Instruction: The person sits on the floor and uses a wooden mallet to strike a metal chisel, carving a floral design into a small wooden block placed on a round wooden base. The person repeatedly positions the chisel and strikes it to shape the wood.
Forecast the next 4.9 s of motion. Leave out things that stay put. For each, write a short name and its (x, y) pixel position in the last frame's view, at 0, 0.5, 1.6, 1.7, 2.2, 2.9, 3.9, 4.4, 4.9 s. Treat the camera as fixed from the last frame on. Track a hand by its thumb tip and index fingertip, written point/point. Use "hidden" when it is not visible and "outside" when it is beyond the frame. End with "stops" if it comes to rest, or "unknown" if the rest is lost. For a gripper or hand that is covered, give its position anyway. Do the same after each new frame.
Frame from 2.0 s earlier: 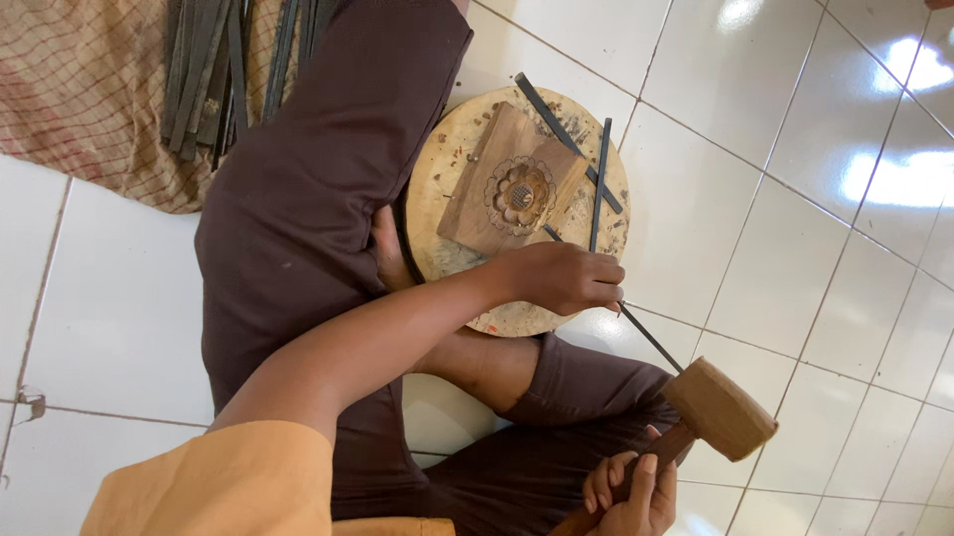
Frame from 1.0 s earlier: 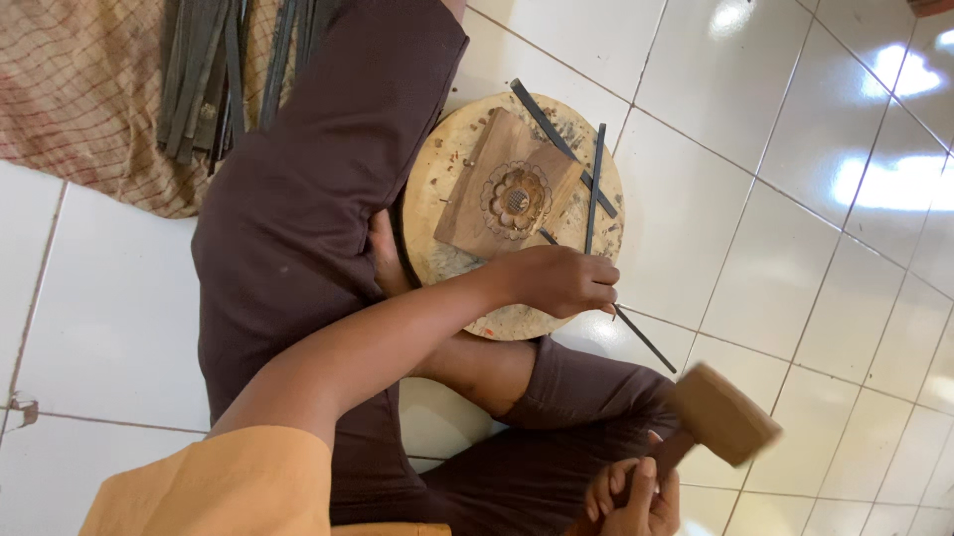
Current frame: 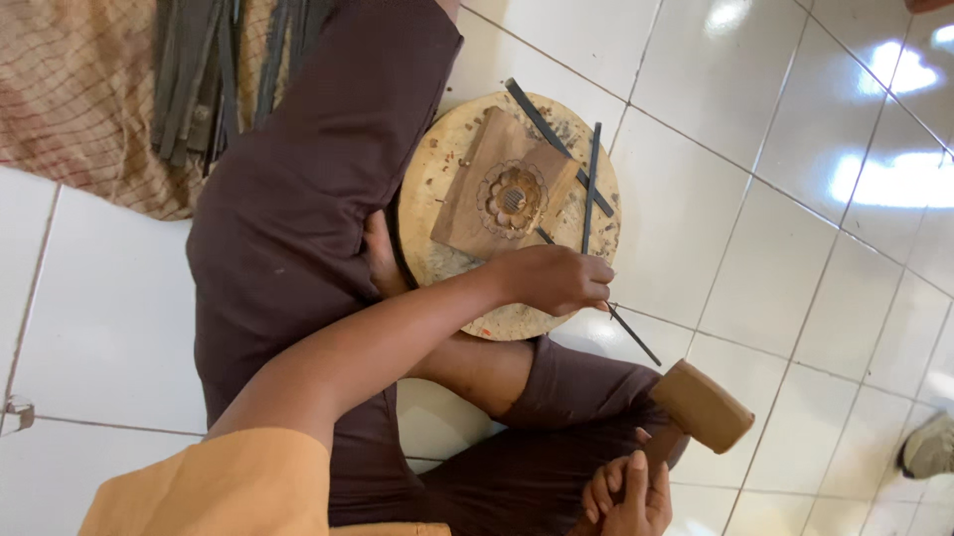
wooden mallet: (690, 420) (680, 408) (690, 415) (693, 417) (689, 408) (683, 400) stops
thin metal chisel: (604, 301) (601, 301) (606, 299) (606, 298) (604, 293) (605, 288) (621, 284) stops
left hand: (602, 304)/(577, 291) (600, 313)/(580, 301) (606, 308)/(586, 296) (606, 307)/(584, 294) (606, 304)/(584, 292) (606, 299)/(586, 289) (623, 298)/(611, 284) (625, 288)/(612, 280) (625, 288)/(612, 279)
right hand: (640, 454)/(634, 429) (637, 446)/(630, 423) (647, 453)/(640, 433) (643, 453)/(637, 429) (639, 446)/(636, 418) (639, 439)/(632, 416) (650, 441)/(643, 416) stops

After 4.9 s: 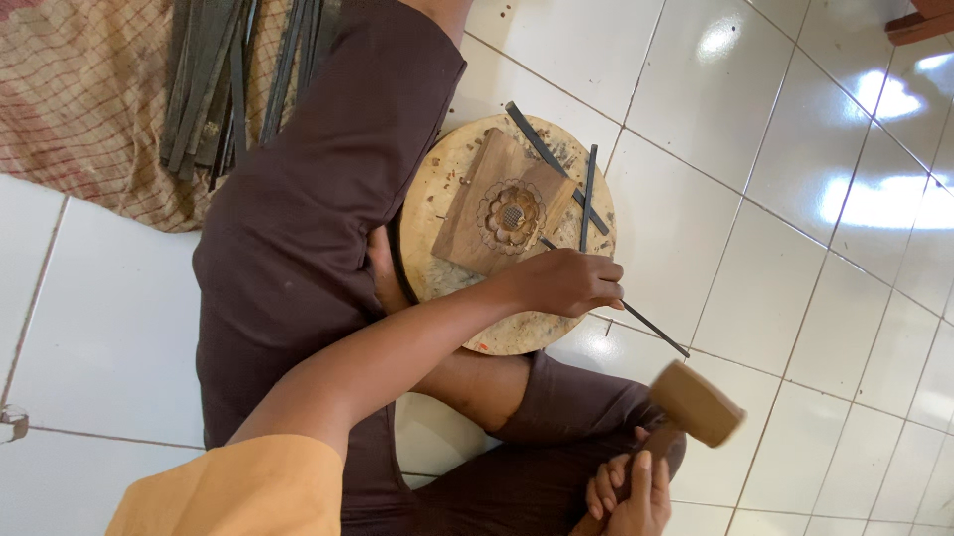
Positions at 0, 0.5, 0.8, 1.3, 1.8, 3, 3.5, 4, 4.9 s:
wooden mallet: (683, 418) (745, 396) (742, 400) (719, 391) (718, 395) (699, 389) (686, 391) (680, 390) (678, 390)
right hand: (645, 454)/(638, 428) (695, 439)/(690, 412) (694, 439)/(687, 410) (681, 435)/(680, 405) (678, 436)/(663, 424) (673, 438)/(671, 459) (650, 433)/(644, 408) stops

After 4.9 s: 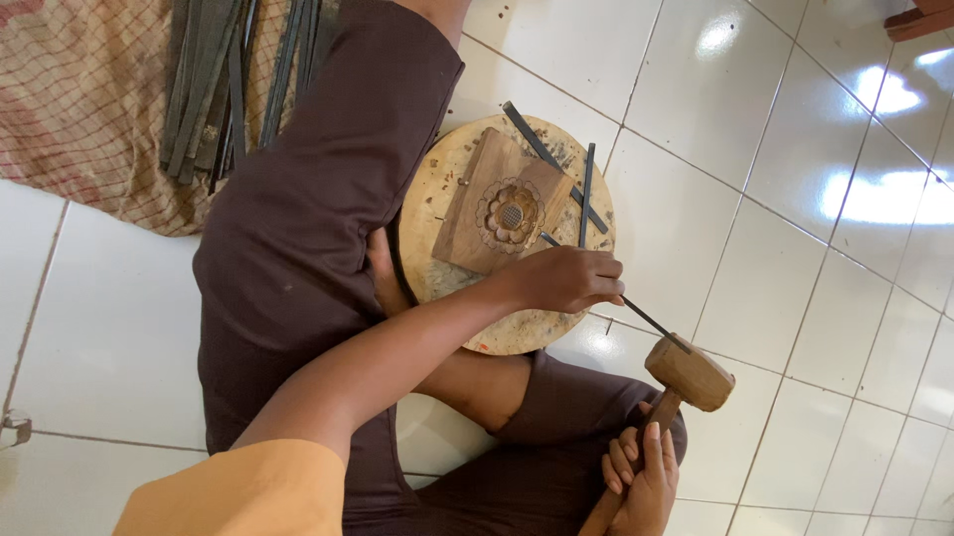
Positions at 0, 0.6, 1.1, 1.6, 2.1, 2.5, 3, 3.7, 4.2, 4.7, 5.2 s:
wooden mallet: (678, 389) (723, 391) (723, 366) (723, 356) (717, 340) (709, 342) (706, 346) (703, 343) (707, 342) (709, 342) (709, 334)
thin metal chisel: (616, 293) (621, 286) (618, 280) (621, 270) (621, 261) (616, 258) (610, 267) (610, 268) (610, 268) (611, 266) (610, 259)
left hand: (619, 302)/(609, 293) (617, 294)/(615, 286) (607, 281)/(616, 278) (601, 270)/(630, 255) (594, 264)/(629, 250) (585, 260)/(623, 252) (594, 280)/(604, 274) (597, 268)/(610, 267) (597, 269)/(609, 271) (603, 268)/(612, 271) (582, 257)/(619, 253)
right hand: (654, 426)/(641, 407) (681, 428)/(670, 455) (690, 406)/(678, 388) (689, 386)/(679, 369) (687, 375)/(674, 360) (694, 378)/(677, 360) (692, 383)/(676, 363) (690, 378)/(673, 358) (685, 382)/(672, 361) (683, 381)/(674, 361) (677, 374)/(671, 356)

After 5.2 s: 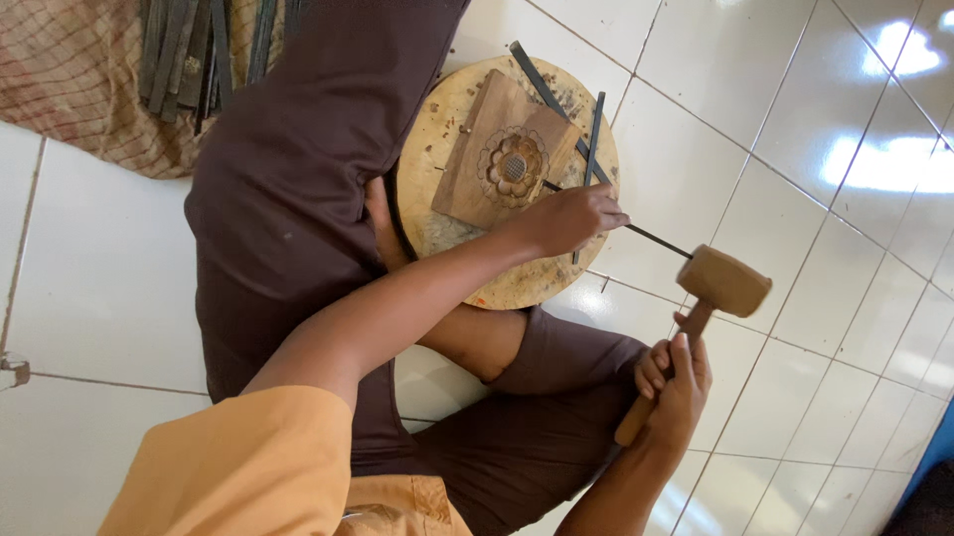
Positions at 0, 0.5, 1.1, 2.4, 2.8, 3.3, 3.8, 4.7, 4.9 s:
wooden mallet: (713, 298) (723, 312) (704, 307) (719, 324) (714, 323) (710, 310) (738, 336) (728, 325) (714, 311)
thin metal chisel: (619, 220) (620, 232) (622, 226) (622, 234) (623, 230) (623, 226) (620, 240) (627, 236) (628, 234)
left hand: (591, 217)/(629, 214) (589, 222)/(627, 227) (603, 223)/(635, 220) (598, 229)/(627, 225) (603, 227)/(632, 224) (601, 223)/(632, 218) (601, 230)/(626, 235) (612, 233)/(634, 232) (610, 232)/(634, 232)
right hand: (678, 336)/(673, 319) (697, 340)/(688, 326) (662, 344)/(658, 324) (677, 355)/(673, 338) (676, 357)/(672, 338) (676, 344)/(670, 330) (696, 361)/(691, 348) (681, 356)/(676, 343) (665, 349)/(661, 331)

